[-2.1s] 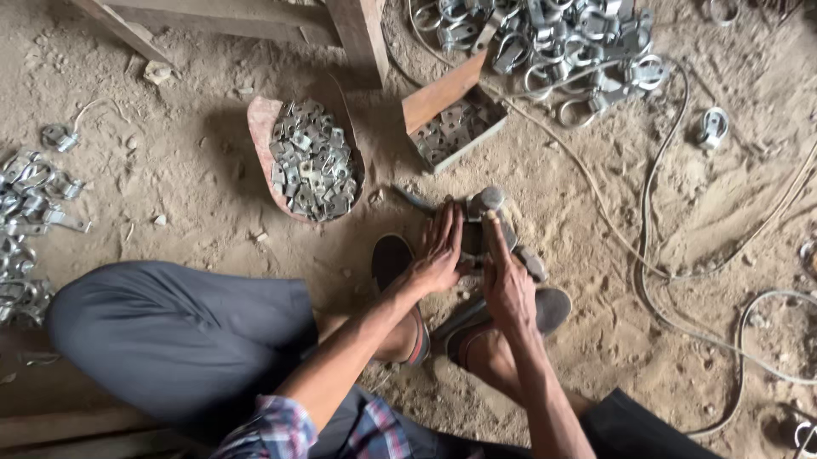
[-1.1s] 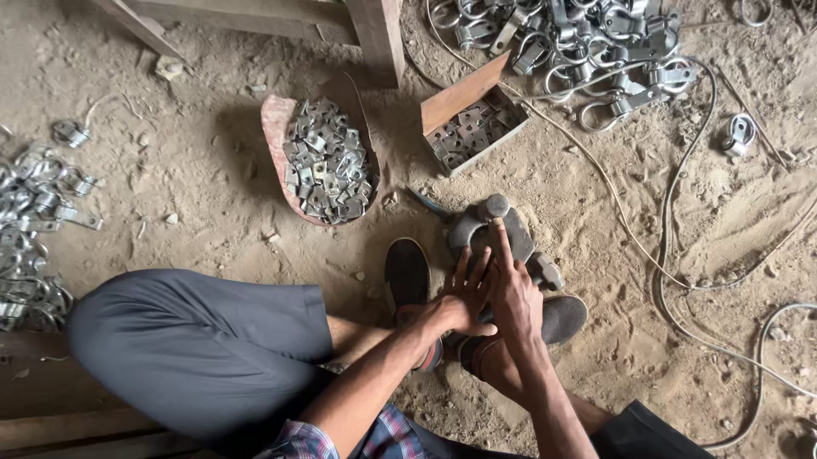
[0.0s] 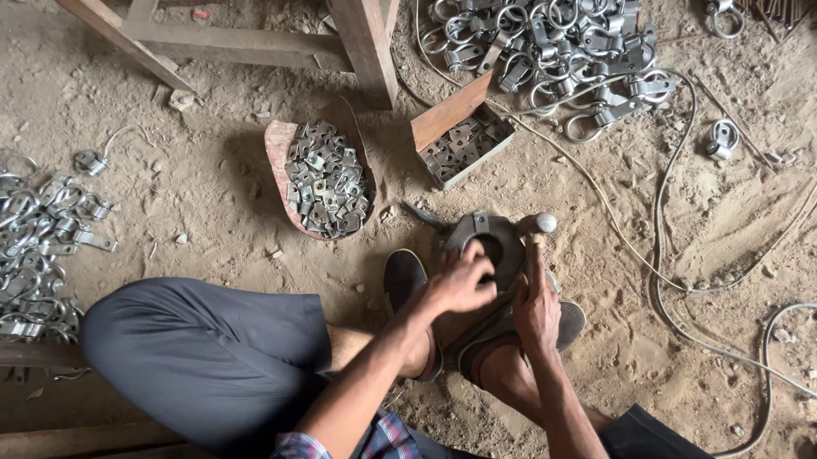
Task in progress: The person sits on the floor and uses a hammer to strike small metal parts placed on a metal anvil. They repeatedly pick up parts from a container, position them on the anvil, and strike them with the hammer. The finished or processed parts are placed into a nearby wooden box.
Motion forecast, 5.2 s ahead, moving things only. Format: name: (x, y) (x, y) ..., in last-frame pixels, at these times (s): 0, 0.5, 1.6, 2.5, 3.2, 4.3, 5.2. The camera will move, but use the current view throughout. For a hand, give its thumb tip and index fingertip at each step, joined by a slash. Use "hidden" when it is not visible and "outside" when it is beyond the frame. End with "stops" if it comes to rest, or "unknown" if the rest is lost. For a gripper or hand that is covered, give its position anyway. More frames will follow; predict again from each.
small metal bracket: hidden hidden hidden hidden (320, 167) (381, 167) (478, 225)
left hand: (488, 295)/(487, 271) (481, 231)/(482, 218) (479, 152)/(473, 150) (347, 178)/(333, 163) (338, 191)/(336, 181) (385, 171)/(380, 171) (474, 224)/(473, 215)

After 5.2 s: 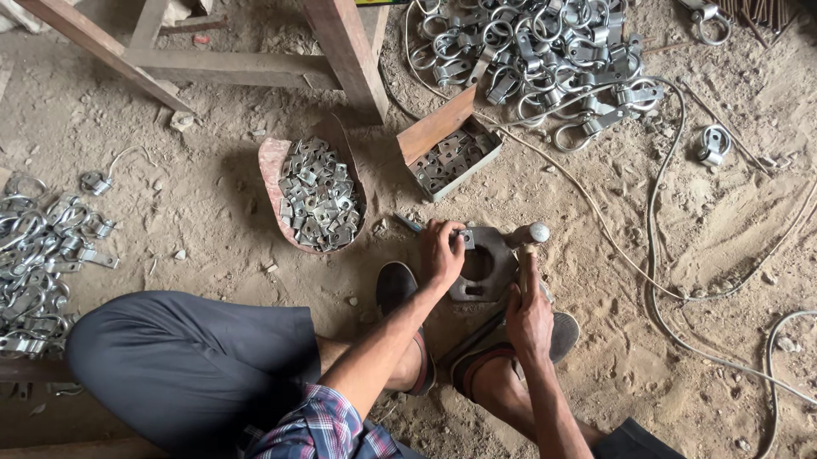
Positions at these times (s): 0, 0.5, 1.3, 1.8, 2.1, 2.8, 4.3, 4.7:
wooden-handled hammer: (529, 251) (529, 251) (529, 237) (485, 230) (471, 237) (477, 231) (489, 251) (488, 251)
left hand: (462, 237)/(461, 229) (467, 250)/(463, 225) (477, 284)/(446, 241) (465, 291)/(443, 246) (466, 295)/(440, 251) (460, 300)/(434, 249) (470, 293)/(459, 235) (474, 292)/(460, 232)
right hand: (513, 285)/(535, 249) (514, 286)/(534, 251) (516, 273)/(536, 242) (482, 262)/(491, 232) (474, 281)/(479, 240) (475, 261)/(480, 230) (491, 289)/(496, 251) (490, 292)/(496, 254)

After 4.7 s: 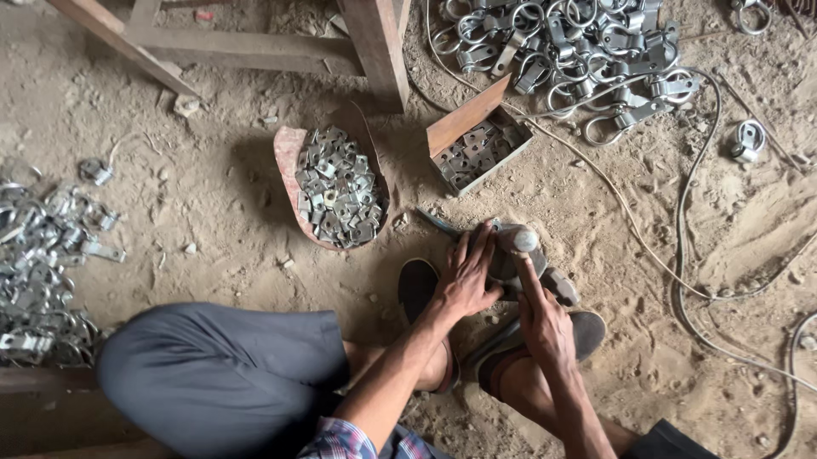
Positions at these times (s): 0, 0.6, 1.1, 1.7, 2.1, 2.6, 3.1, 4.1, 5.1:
wooden-handled hammer: (521, 255) (522, 252) (521, 263) (513, 260) (544, 262) (542, 260) (544, 224) (518, 246) (521, 251)
left hand: (498, 292)/(488, 232) (499, 289)/(484, 236) (490, 255)/(494, 225) (488, 216)/(487, 199) (506, 233)/(507, 203) (499, 257)/(484, 210) (510, 278)/(472, 229) (507, 287)/(477, 235) (501, 280)/(486, 226)
right hand: (521, 296)/(530, 259) (522, 290)/(527, 254) (531, 300)/(530, 264) (526, 309)/(526, 267) (552, 300)/(557, 261) (554, 299)/(554, 259) (534, 269)/(554, 233) (514, 289)/(529, 251) (523, 294)/(531, 256)

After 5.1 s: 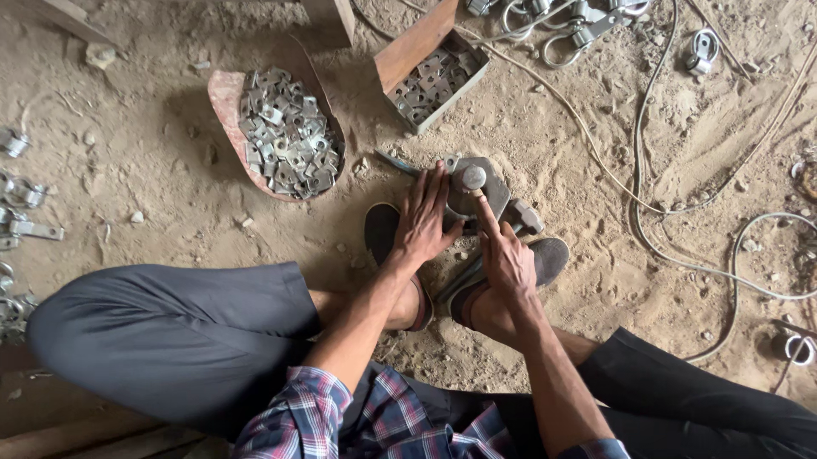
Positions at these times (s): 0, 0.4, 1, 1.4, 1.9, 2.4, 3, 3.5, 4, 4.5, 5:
wooden-handled hammer: (477, 194) (492, 174) (449, 180) (464, 215) (478, 214) (480, 205) (480, 204) (482, 199) (486, 158) (451, 172) (472, 212)
left hand: (460, 226)/(441, 172) (458, 223)/(412, 180) (455, 229)/(409, 182) (433, 200)/(411, 156) (441, 196)/(458, 160) (444, 174)/(447, 149) (447, 181)/(442, 153) (448, 196)/(429, 152) (456, 204)/(408, 160) (451, 207)/(409, 164) (437, 174)/(431, 171)
right hand: (482, 237)/(487, 198) (488, 213)/(497, 176) (451, 224)/(455, 180) (470, 248)/(489, 207) (477, 250)/(485, 212) (476, 244)/(508, 206) (475, 240)/(508, 203) (484, 237)/(495, 201) (485, 204)/(495, 159) (460, 214)/(460, 171) (480, 251)/(494, 212)

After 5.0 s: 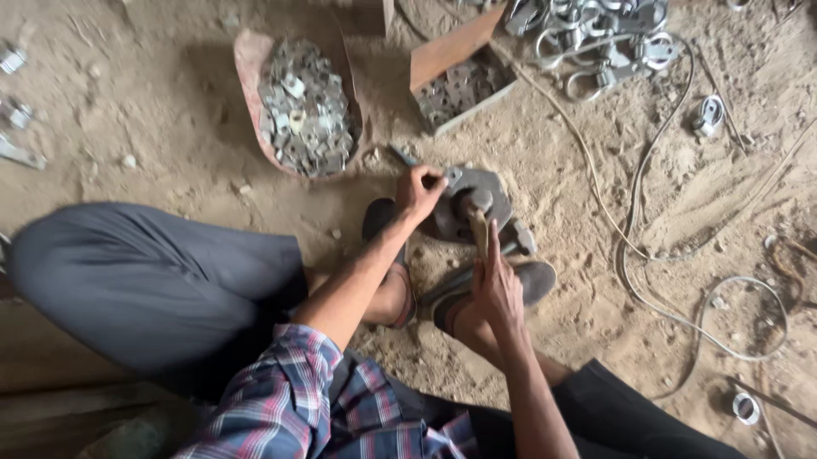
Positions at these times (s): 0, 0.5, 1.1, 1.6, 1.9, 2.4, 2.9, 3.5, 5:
small metal bracket: (452, 176) (441, 99) hidden hidden hidden hidden hidden hidden hidden
small metal bracket: hidden hidden hidden hidden hidden hidden hidden (326, 109) (456, 175)
left hand: (446, 178)/(441, 174) (432, 109)/(430, 108) (428, 149)/(432, 112) (408, 133)/(421, 97) (307, 113)/(296, 74) (326, 98)/(335, 69) (331, 111)/(332, 102) (335, 127)/(328, 105) (448, 204)/(446, 164)

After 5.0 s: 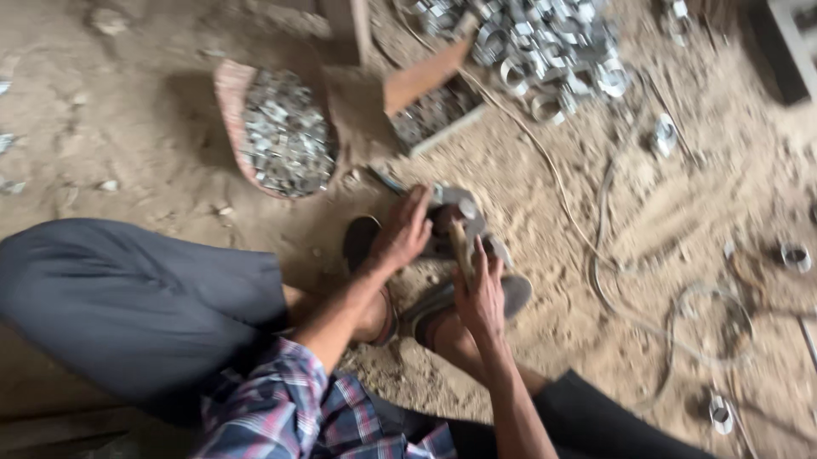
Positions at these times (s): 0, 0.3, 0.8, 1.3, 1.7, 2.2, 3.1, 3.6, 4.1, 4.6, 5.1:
wooden-handled hammer: (458, 235) (467, 212) (461, 232) (453, 258) stops
small metal bracket: (437, 194) (436, 195) (435, 198) (433, 201) (425, 191) (425, 180) (428, 195) (429, 190) (425, 194) hidden hidden
left hand: (430, 222)/(426, 184) (436, 228)/(431, 193) (417, 237)/(426, 206) (415, 219)/(429, 188) (415, 218)/(429, 188) (418, 211)/(427, 180) (417, 228)/(427, 195) (418, 224)/(429, 192) (414, 228)/(425, 195) (421, 229)/(431, 196) (421, 227)/(421, 194)
right hand: (456, 268)/(478, 239) (468, 266)/(480, 231) (442, 212)/(438, 170) (427, 276)/(430, 228) (470, 300)/(494, 263) outside outside (641, 454)/outside (592, 417)/(650, 420) (595, 417)/(649, 422) (494, 268)/(515, 243)

